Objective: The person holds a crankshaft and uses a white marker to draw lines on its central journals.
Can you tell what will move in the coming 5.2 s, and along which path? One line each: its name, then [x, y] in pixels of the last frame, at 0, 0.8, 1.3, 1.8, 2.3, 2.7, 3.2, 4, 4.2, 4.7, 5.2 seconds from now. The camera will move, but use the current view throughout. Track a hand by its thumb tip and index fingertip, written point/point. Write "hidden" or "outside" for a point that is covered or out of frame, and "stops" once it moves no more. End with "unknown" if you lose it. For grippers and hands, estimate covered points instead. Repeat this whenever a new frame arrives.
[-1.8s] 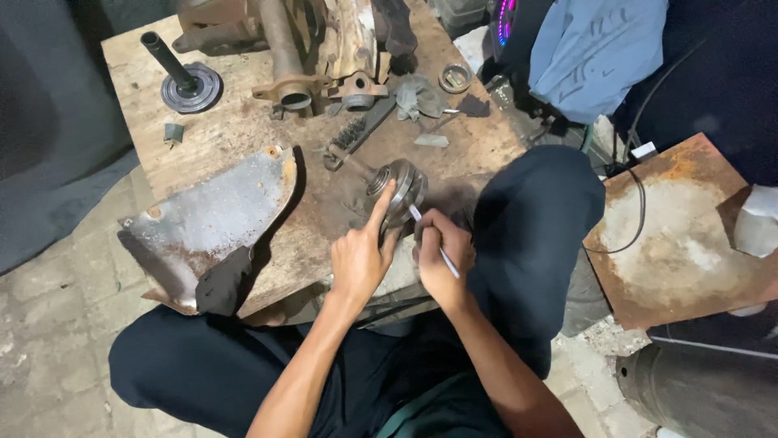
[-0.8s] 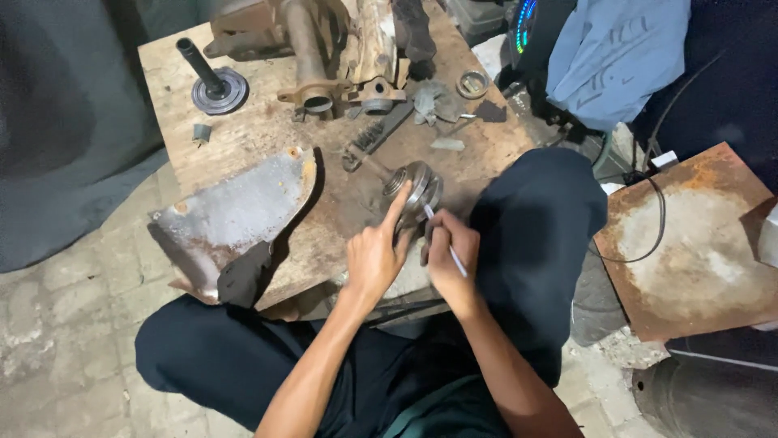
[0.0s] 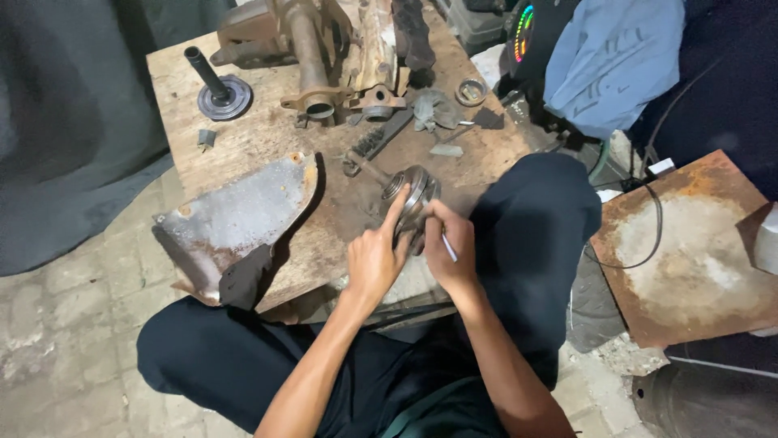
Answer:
thin white marker: [441, 231] [451, 218] [447, 246] [466, 233] [447, 240] [452, 238] [475, 252] [460, 234] [454, 239] [438, 235] [443, 242]
right hand: [434, 219]/[421, 233] [438, 202]/[433, 200] [437, 230]/[427, 232] [453, 221]/[440, 227] [436, 229]/[425, 233] [442, 221]/[427, 227] [460, 236]/[462, 228] [444, 223]/[445, 225] [444, 228]/[440, 226] [433, 220]/[430, 221] [437, 229]/[435, 232]

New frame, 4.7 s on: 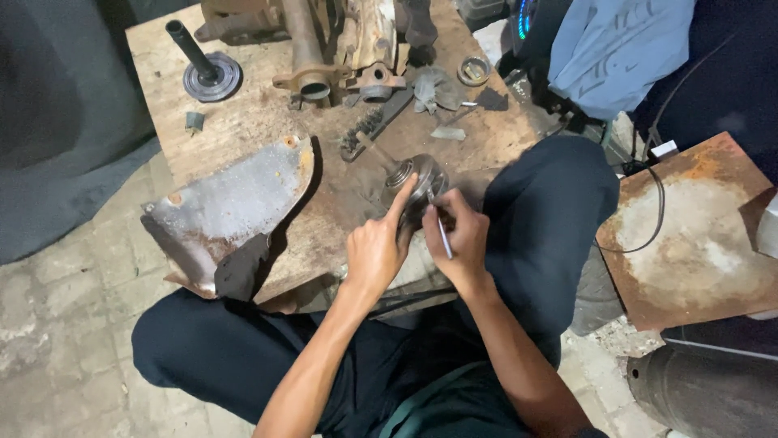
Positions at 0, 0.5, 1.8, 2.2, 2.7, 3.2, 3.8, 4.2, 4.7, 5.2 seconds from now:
thin white marker: [439, 224] [443, 231] [435, 253] [450, 222] [466, 243] [479, 229] [446, 239] [449, 235] [451, 234] [447, 246]
right hand: [433, 208]/[430, 209] [437, 217]/[435, 220] [423, 237]/[425, 239] [435, 201]/[432, 199] [453, 224]/[450, 214] [471, 214]/[451, 217] [445, 232]/[435, 242] [447, 227]/[436, 232] [450, 228]/[440, 239] [444, 237]/[434, 247]

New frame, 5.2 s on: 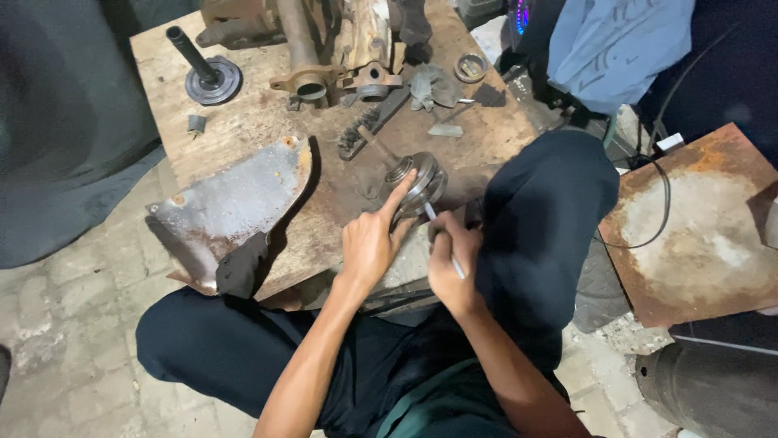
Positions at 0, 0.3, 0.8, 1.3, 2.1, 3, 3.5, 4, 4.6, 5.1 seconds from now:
thin white marker: [445, 241] [450, 213] [446, 237] [450, 237] [453, 228] [448, 242] [453, 242] [446, 242] [466, 276] [491, 241]
left hand: [417, 224]/[416, 174] [414, 224]/[415, 173] [414, 224]/[413, 174] [417, 226]/[416, 174] [413, 227]/[416, 176] [414, 229]/[416, 176] [415, 227]/[415, 175] [417, 229]/[417, 176] [415, 234]/[413, 184] [405, 230]/[385, 201]
right hand: [442, 231]/[432, 242] [447, 204]/[438, 212] [446, 230]/[437, 240] [449, 234]/[438, 242] [455, 218]/[443, 233] [443, 235]/[431, 245] [448, 234]/[438, 246] [439, 235]/[433, 248] [450, 253]/[437, 252] [469, 223]/[455, 232]

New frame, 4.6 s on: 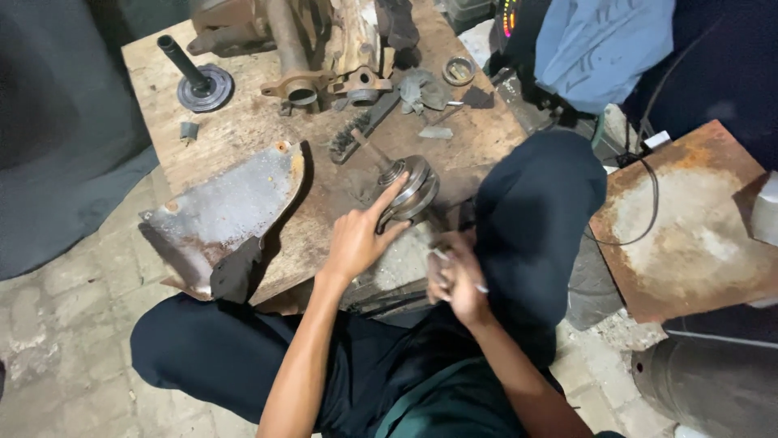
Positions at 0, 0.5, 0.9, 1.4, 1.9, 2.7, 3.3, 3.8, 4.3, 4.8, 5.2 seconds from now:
thin white marker: [459, 270] [482, 234] [439, 247] [432, 248] [432, 248] [449, 238] [445, 241] [442, 243] [423, 258] [432, 253] [435, 254]
left hand: [409, 229]/[405, 180] [398, 225]/[379, 198] [391, 219]/[373, 203] [384, 219]/[374, 202] [385, 219]/[376, 204] [406, 229]/[393, 203] stops
right hand: [444, 248]/[431, 247] [461, 216]/[447, 226] [432, 229]/[422, 238] [426, 232]/[417, 242] [425, 230]/[414, 243] [452, 214]/[439, 219] [443, 220]/[430, 232] [441, 221]/[432, 235] [415, 236]/[409, 251] [422, 232]/[417, 244] [429, 232]/[420, 246]

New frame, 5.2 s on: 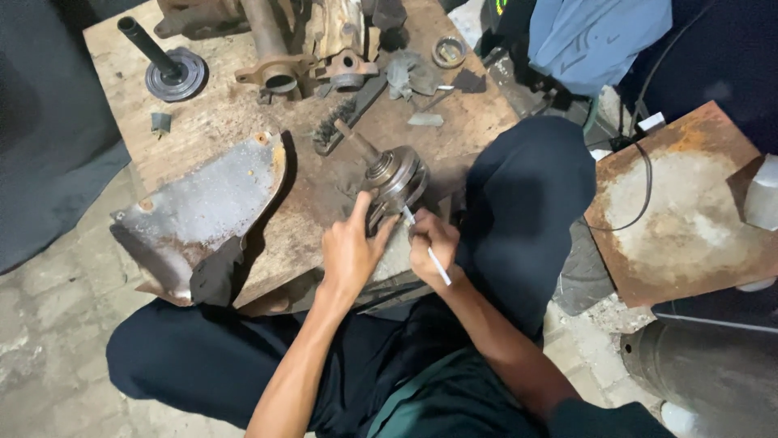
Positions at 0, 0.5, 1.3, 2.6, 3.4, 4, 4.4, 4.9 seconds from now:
thin white marker: [427, 246] [416, 253] [436, 232] [437, 229] [433, 231] [466, 202] [445, 200] [436, 211]
right hand: [420, 224]/[412, 238] [406, 232]/[396, 244] [431, 211]/[419, 226] [421, 209]/[415, 215] [413, 215]/[413, 230] [425, 202]/[430, 197] [417, 203]/[413, 204] [412, 209]/[412, 205]

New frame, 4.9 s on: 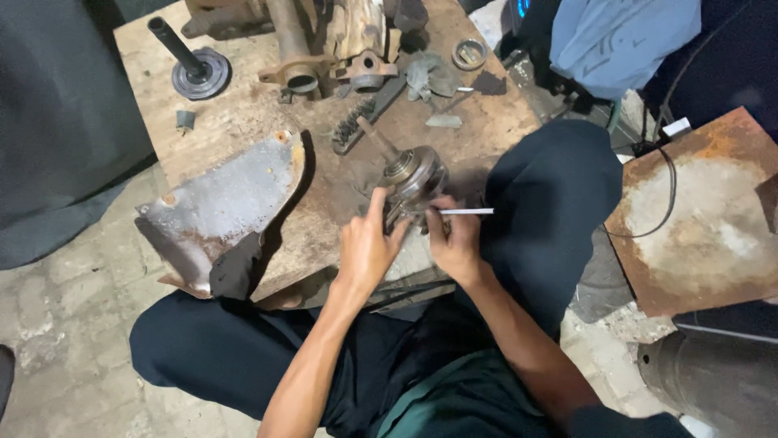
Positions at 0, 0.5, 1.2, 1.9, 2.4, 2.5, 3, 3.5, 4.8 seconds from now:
thin white marker: [455, 212] [475, 203] [471, 222] [473, 219] [487, 205] [479, 213] [464, 219] [462, 228] [471, 227]
right hand: [431, 209]/[431, 205] [449, 199]/[449, 194] [444, 211]/[436, 215] [451, 204]/[444, 210] [466, 194]/[453, 194] [455, 204]/[447, 202] [439, 207]/[433, 206] [434, 213]/[429, 214] [446, 205]/[440, 205]

